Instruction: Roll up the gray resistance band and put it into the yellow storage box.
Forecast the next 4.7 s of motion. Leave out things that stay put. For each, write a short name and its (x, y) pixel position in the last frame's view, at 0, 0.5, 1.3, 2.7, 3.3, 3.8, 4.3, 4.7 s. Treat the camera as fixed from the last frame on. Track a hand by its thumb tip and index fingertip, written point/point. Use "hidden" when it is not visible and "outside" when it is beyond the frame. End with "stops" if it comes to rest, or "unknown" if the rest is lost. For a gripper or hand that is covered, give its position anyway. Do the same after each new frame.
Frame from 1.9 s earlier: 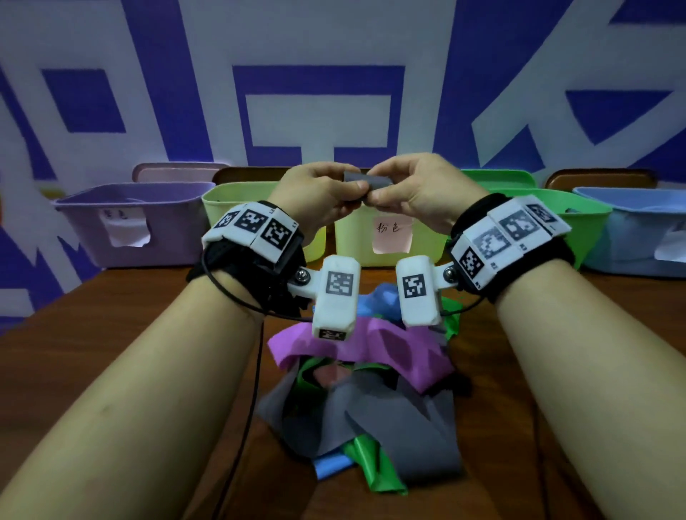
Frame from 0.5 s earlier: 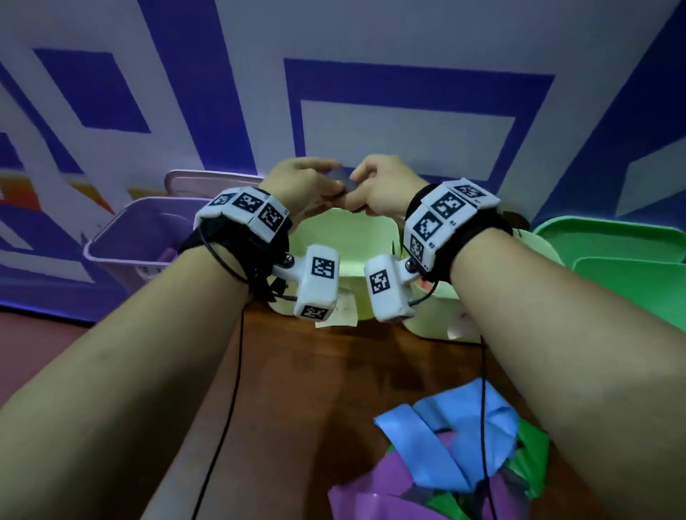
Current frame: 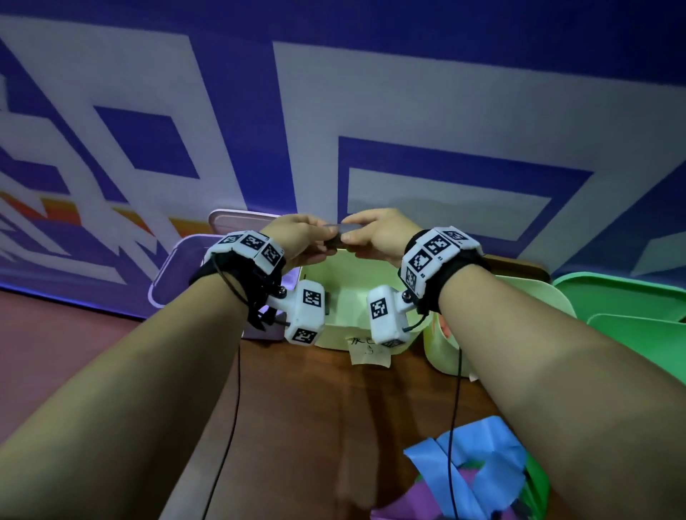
rolled gray resistance band: (340, 234) (339, 264) (335, 286) (338, 299) stops
left hand: (334, 231)/(332, 232) (338, 251)/(340, 246) (311, 225)/(310, 234) (303, 227)/(304, 232) (304, 228)/(305, 232) (305, 233)/(304, 238) stops
right hand: (342, 241)/(340, 224) (334, 265)/(339, 264) (341, 287)/(341, 287) (339, 303)/(340, 307) (344, 308)/(345, 309) (344, 300)/(340, 301) (348, 300)/(341, 300) (349, 298)/(347, 299)

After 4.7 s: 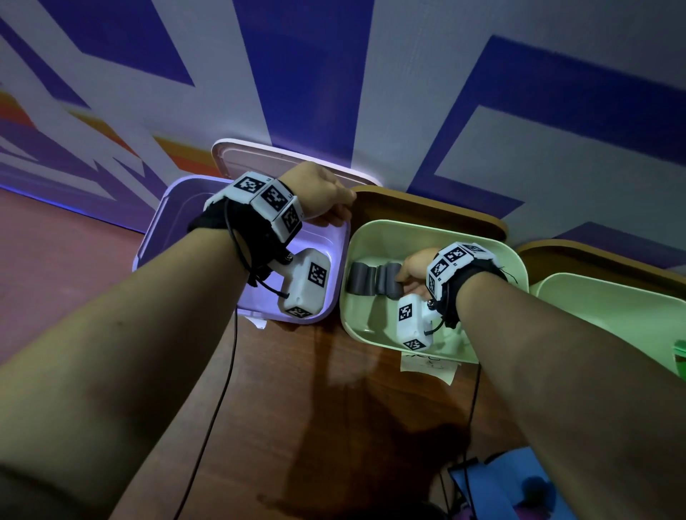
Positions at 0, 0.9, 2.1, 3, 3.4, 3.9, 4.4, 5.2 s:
rolled gray resistance band: (391, 280) (384, 281) (393, 288) (382, 279) (381, 279) (375, 284) (377, 284) (380, 289)
left hand: (352, 193)/(353, 205) (349, 199)/(347, 216) (351, 195)/(350, 213) (344, 203)/(342, 218) (345, 206)/(345, 221) (344, 205)/(344, 223) (341, 203)/(340, 220) (405, 232)/(403, 249)
right hand: (403, 281)/(401, 286) (377, 283)/(387, 284) (397, 292)/(404, 293) (388, 286)/(394, 284) (385, 287)/(386, 283) (382, 289)/(380, 283) (386, 282)/(389, 283) (450, 272)/(449, 277)

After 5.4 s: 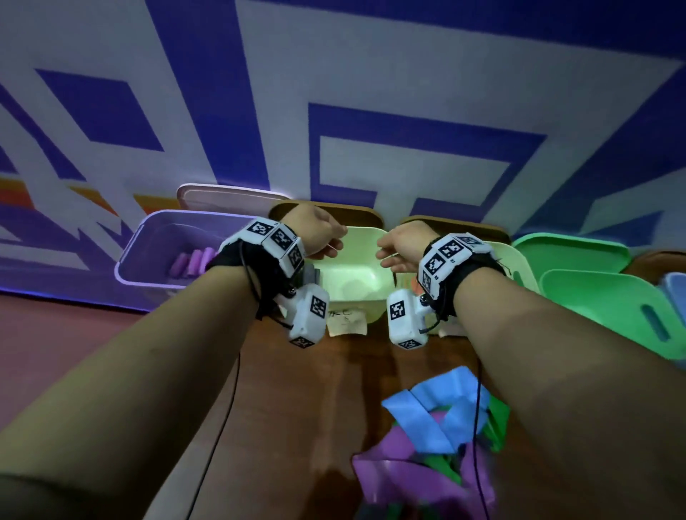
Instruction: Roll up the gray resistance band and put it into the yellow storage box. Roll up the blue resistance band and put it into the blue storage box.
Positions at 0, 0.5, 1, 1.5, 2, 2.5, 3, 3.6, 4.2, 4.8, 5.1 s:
blue resistance band: (439, 407) (439, 407) (439, 407) (439, 407) (456, 396) (492, 439) (513, 435) (480, 426) (499, 438) (543, 484) outside
left hand: (345, 224)/(344, 234) (446, 321)/(446, 331) (437, 387)/(435, 393) (433, 469)/(428, 464) (425, 426)/(411, 399) (459, 445)/(434, 395) (479, 438)/(486, 452) (490, 444)/(488, 443) (529, 479)/(539, 475) outside outside
right hand: (381, 241)/(380, 247) (471, 331)/(474, 342) (460, 403)/(468, 418) (454, 468)/(446, 448) (478, 436)/(466, 418) (568, 499)/outside (587, 482)/(587, 500) (528, 473)/(525, 470) (540, 490)/(556, 456) outside outside

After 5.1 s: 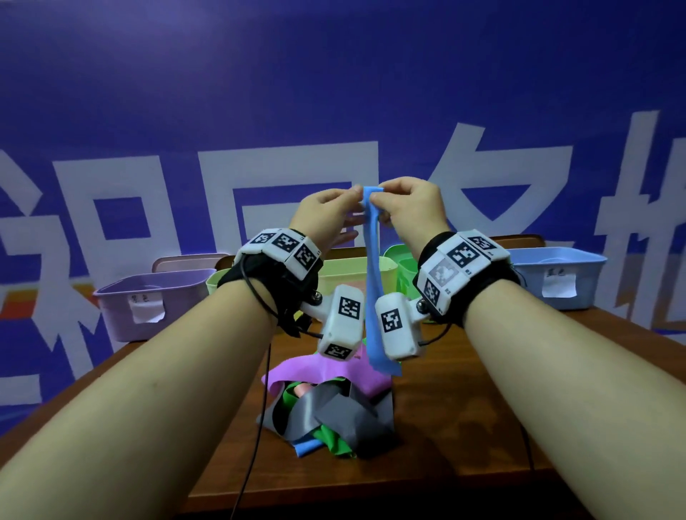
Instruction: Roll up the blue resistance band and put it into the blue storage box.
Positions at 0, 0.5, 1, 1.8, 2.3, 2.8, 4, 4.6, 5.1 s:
blue resistance band: (374, 281) (354, 302) (359, 325) (354, 370) (356, 367) (353, 309) (360, 378) (355, 370) (353, 366)
left hand: (362, 188)/(369, 199) (345, 168)/(356, 187) (351, 212)/(355, 226) (342, 278)/(346, 283) (342, 278)/(345, 283) (341, 224)/(345, 233) (342, 288)/(341, 297) (336, 280)/(339, 283) (337, 277)/(339, 274)
right hand: (372, 198)/(371, 195) (358, 172)/(360, 189) (358, 214)/(361, 229) (348, 278)/(346, 283) (348, 274)/(349, 283) (351, 214)/(351, 226) (346, 287)/(346, 291) (344, 281)/(341, 280) (342, 277)/(339, 276)

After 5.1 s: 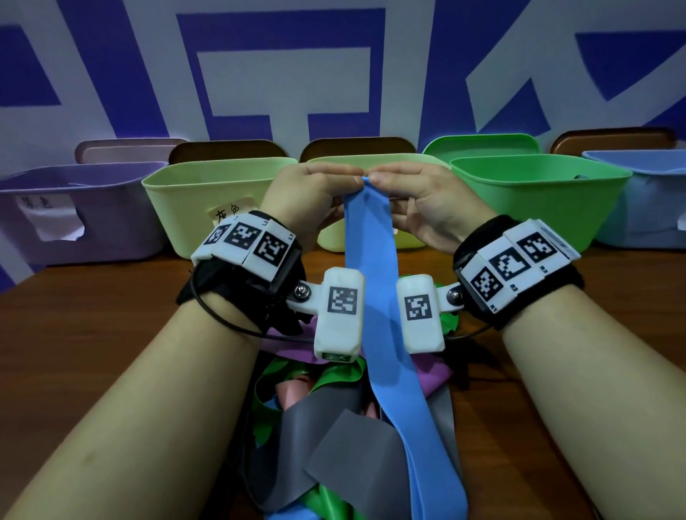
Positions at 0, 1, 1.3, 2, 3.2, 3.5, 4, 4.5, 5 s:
blue resistance band: (382, 341) (382, 338) (381, 333) (378, 317) (376, 298) (376, 298) (377, 277) (378, 272) (377, 262)
left hand: (359, 181)/(365, 173) (361, 179)/(364, 172) (361, 179)/(365, 167) (358, 174)/(365, 164) (366, 182)/(369, 162) (361, 174)/(366, 168) (360, 166)/(363, 165) (366, 165)/(364, 168) (367, 180)/(367, 167)
right hand: (369, 181)/(364, 178) (374, 185)/(370, 172) (370, 176)/(362, 175) (370, 169)/(366, 161) (373, 181)/(370, 170) (374, 187)/(368, 173) (372, 179)/(369, 165) (375, 170)/(370, 166) (376, 169)/(373, 171)

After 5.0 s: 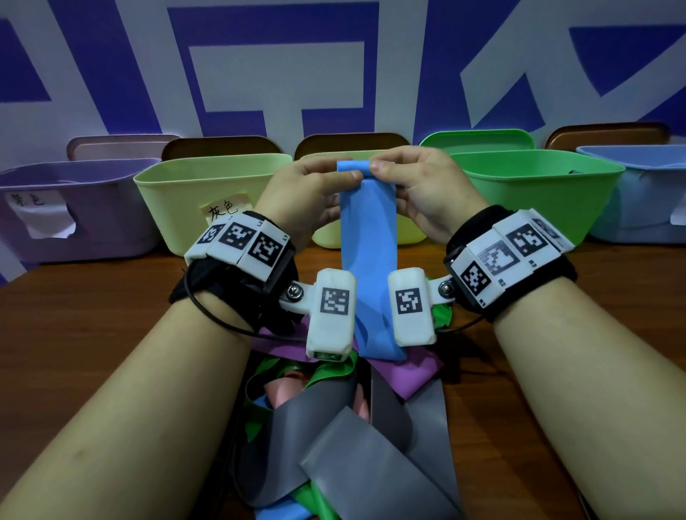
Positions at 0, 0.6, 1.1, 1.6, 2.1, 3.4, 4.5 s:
blue resistance band: (370, 257) (365, 250) (364, 233) (364, 216) (367, 208) (364, 196) (366, 189)
left hand: (359, 175)/(360, 162) (350, 162)/(357, 163) (356, 158)/(363, 164) (358, 159)/(365, 162) (354, 163)/(359, 162) (359, 165)/(357, 165) (360, 161)/(360, 168)
right hand: (368, 164)/(365, 166) (366, 177)/(363, 160) (368, 170)/(369, 161) (366, 168)/(367, 158) (367, 162)/(366, 157) (364, 166)/(362, 165) (364, 189)/(365, 167)

